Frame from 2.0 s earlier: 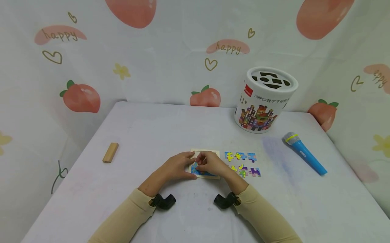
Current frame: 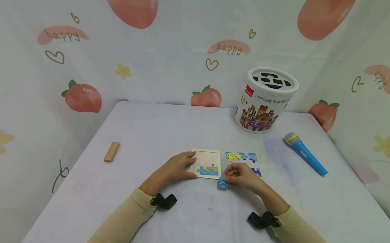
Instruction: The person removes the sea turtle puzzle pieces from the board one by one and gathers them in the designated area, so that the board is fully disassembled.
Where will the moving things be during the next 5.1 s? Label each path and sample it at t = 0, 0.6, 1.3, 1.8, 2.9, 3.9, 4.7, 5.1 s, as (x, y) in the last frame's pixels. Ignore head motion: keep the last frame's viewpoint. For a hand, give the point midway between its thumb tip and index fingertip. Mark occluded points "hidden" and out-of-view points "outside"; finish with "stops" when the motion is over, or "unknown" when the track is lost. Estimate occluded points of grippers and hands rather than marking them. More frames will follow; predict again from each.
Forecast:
blue corner puzzle piece: (223, 182) (231, 185) stops
right hand: (222, 179) (230, 182) (232, 182) (232, 182) (233, 183) (216, 168) (203, 168) (203, 172)

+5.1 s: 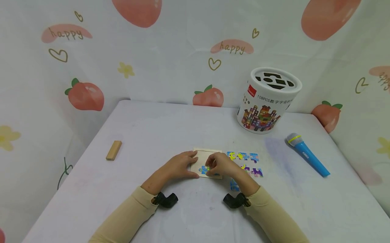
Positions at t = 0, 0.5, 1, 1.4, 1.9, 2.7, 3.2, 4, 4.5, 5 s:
blue and green edge puzzle piece: (206, 170) (206, 170) (206, 170) (206, 170) (206, 170) (213, 173) (220, 177) (237, 183) (246, 185) (248, 187)
right hand: (204, 172) (205, 172) (205, 172) (205, 171) (205, 170) (212, 172) (221, 176) (237, 181) (246, 184) (248, 185)

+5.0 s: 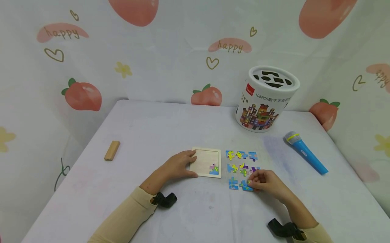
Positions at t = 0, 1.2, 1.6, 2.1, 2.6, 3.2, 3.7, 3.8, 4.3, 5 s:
right hand: (247, 184) (248, 185) (248, 180) (240, 174) (228, 170) (216, 168) (211, 169) stops

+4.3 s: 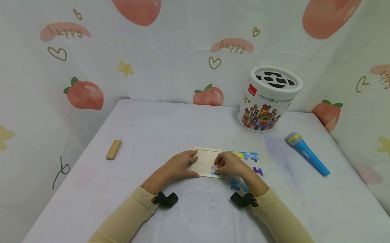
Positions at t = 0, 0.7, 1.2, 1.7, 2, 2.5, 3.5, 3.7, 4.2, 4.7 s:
pink, green and blue corner puzzle piece: (215, 169) (215, 170) (217, 170) (224, 173) (230, 174) (243, 177) (258, 181) (261, 183) (262, 186) (263, 187)
right hand: (213, 170) (213, 167) (216, 167) (222, 171) (228, 171) (243, 174) (256, 178) (259, 179) (261, 182) (263, 184)

